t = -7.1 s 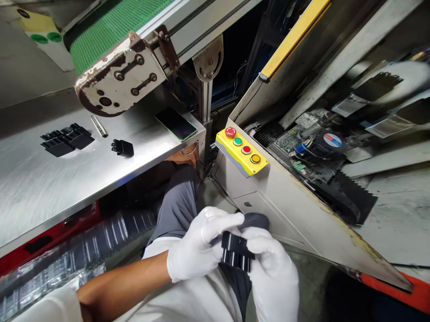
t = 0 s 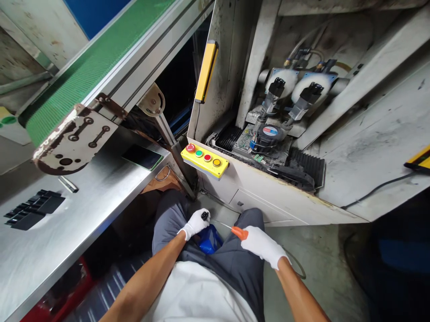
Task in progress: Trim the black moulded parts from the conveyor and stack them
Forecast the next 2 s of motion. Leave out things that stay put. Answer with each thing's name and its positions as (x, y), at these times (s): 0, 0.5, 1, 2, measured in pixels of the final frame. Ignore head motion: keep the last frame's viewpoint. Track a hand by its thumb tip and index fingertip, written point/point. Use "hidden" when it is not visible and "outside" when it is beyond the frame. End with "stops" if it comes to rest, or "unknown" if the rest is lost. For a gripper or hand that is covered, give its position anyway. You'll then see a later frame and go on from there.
orange air blow gun: (241, 233) (239, 237) (256, 233) (336, 217)
black moulded connector: (205, 216) (206, 210) (223, 237) (218, 244)
left hand: (207, 223)/(207, 217) (206, 214)/(208, 210) (229, 247)/(229, 246) (217, 242)/(225, 234)

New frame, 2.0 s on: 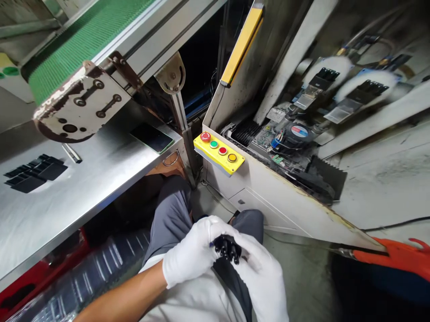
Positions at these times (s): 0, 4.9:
black moulded connector: (26, 182) outside
left hand: (227, 245)/(238, 240) (37, 190)/(45, 184)

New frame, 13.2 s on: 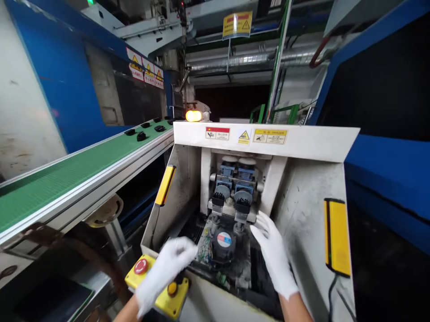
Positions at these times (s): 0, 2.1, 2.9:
black moulded connector: (243, 205) outside outside
right hand: (248, 228)/(251, 215) outside (170, 273)/(179, 249)

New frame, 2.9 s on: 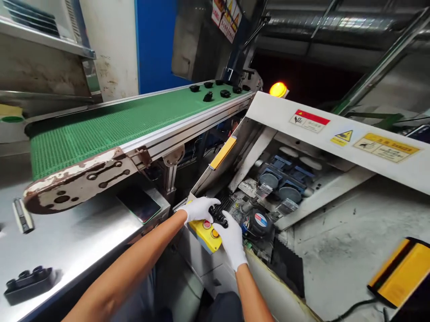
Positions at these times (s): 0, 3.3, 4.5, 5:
black moulded connector: (214, 211) hidden hidden (265, 183)
black moulded connector: (29, 284) (33, 272) (64, 256) (64, 256)
left hand: (209, 223)/(219, 204) outside outside outside
right hand: (216, 225)/(222, 211) (17, 287)/(47, 243) unknown

